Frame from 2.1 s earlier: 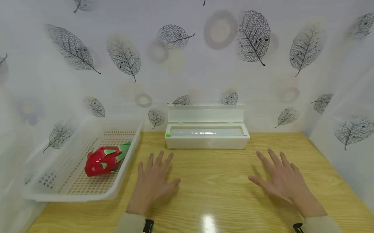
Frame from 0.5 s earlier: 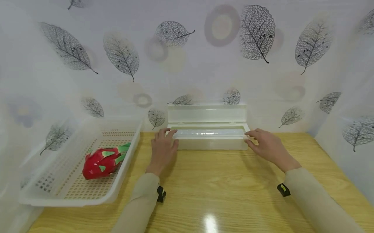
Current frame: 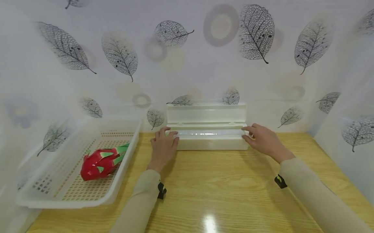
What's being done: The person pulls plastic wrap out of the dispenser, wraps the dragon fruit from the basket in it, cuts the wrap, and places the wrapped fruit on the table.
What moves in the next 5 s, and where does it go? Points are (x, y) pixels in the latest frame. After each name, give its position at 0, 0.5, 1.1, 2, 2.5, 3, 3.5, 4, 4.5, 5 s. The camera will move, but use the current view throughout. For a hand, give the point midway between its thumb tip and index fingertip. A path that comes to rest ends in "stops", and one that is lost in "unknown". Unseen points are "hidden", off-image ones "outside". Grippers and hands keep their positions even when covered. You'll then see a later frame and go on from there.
left hand: (178, 135) (177, 136) (178, 132) (177, 129) (177, 130) (174, 130) (175, 128) (177, 131) (175, 131) (174, 127)
right hand: (243, 134) (241, 136) (241, 131) (240, 126) (240, 130) (242, 130) (242, 129) (242, 129) (243, 129) (244, 126)

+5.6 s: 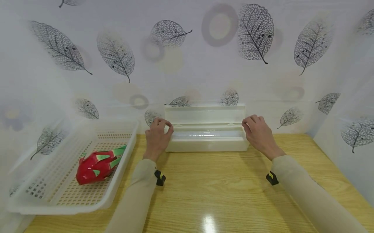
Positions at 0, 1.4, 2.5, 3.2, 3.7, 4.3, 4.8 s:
left hand: (171, 127) (171, 121) (173, 127) (171, 126) (170, 124) (168, 120) (168, 117)
right hand: (245, 125) (245, 119) (239, 125) (242, 126) (245, 123) (247, 118) (248, 115)

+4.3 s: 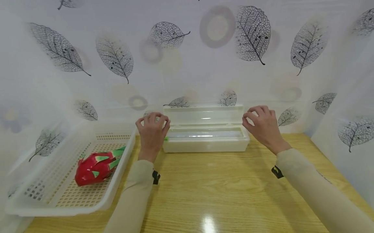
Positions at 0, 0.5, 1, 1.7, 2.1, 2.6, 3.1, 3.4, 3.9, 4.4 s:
left hand: (167, 120) (167, 118) (166, 117) (166, 115) (166, 113) (166, 112) (165, 111) (165, 111) (164, 109) (165, 108)
right hand: (245, 119) (246, 115) (246, 114) (246, 112) (247, 111) (247, 109) (248, 107) (247, 107) (248, 105) (248, 102)

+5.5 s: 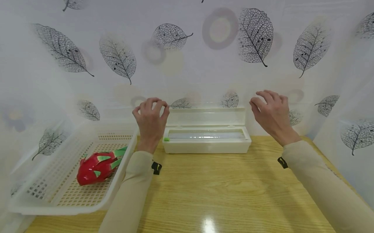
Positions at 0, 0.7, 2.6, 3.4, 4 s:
left hand: (166, 105) (166, 104) (165, 96) (164, 93) (163, 90)
right hand: (253, 101) (255, 101) (257, 94) (259, 92) (259, 87)

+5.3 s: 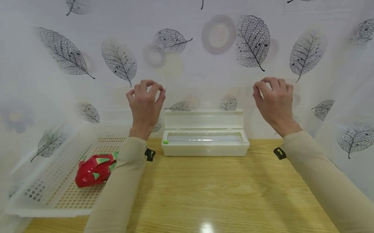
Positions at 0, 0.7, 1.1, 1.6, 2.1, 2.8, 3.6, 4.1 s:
left hand: (162, 89) (161, 88) (161, 86) (160, 85) (160, 84) (159, 82) (158, 80) (159, 78)
right hand: (257, 86) (256, 83) (256, 81) (255, 80) (256, 78) (257, 76) (259, 74) (261, 72)

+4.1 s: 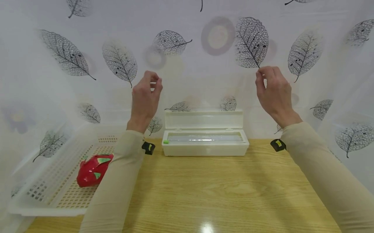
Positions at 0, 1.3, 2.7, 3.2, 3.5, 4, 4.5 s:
clear plastic wrap: (207, 107) (207, 105) (207, 102) (206, 102) (206, 101) stops
left hand: (159, 79) (159, 74) (158, 69) (157, 67) (157, 66) (156, 64) (155, 62)
right hand: (260, 73) (257, 70) (257, 65) (258, 62) (258, 61) (258, 58) (258, 56)

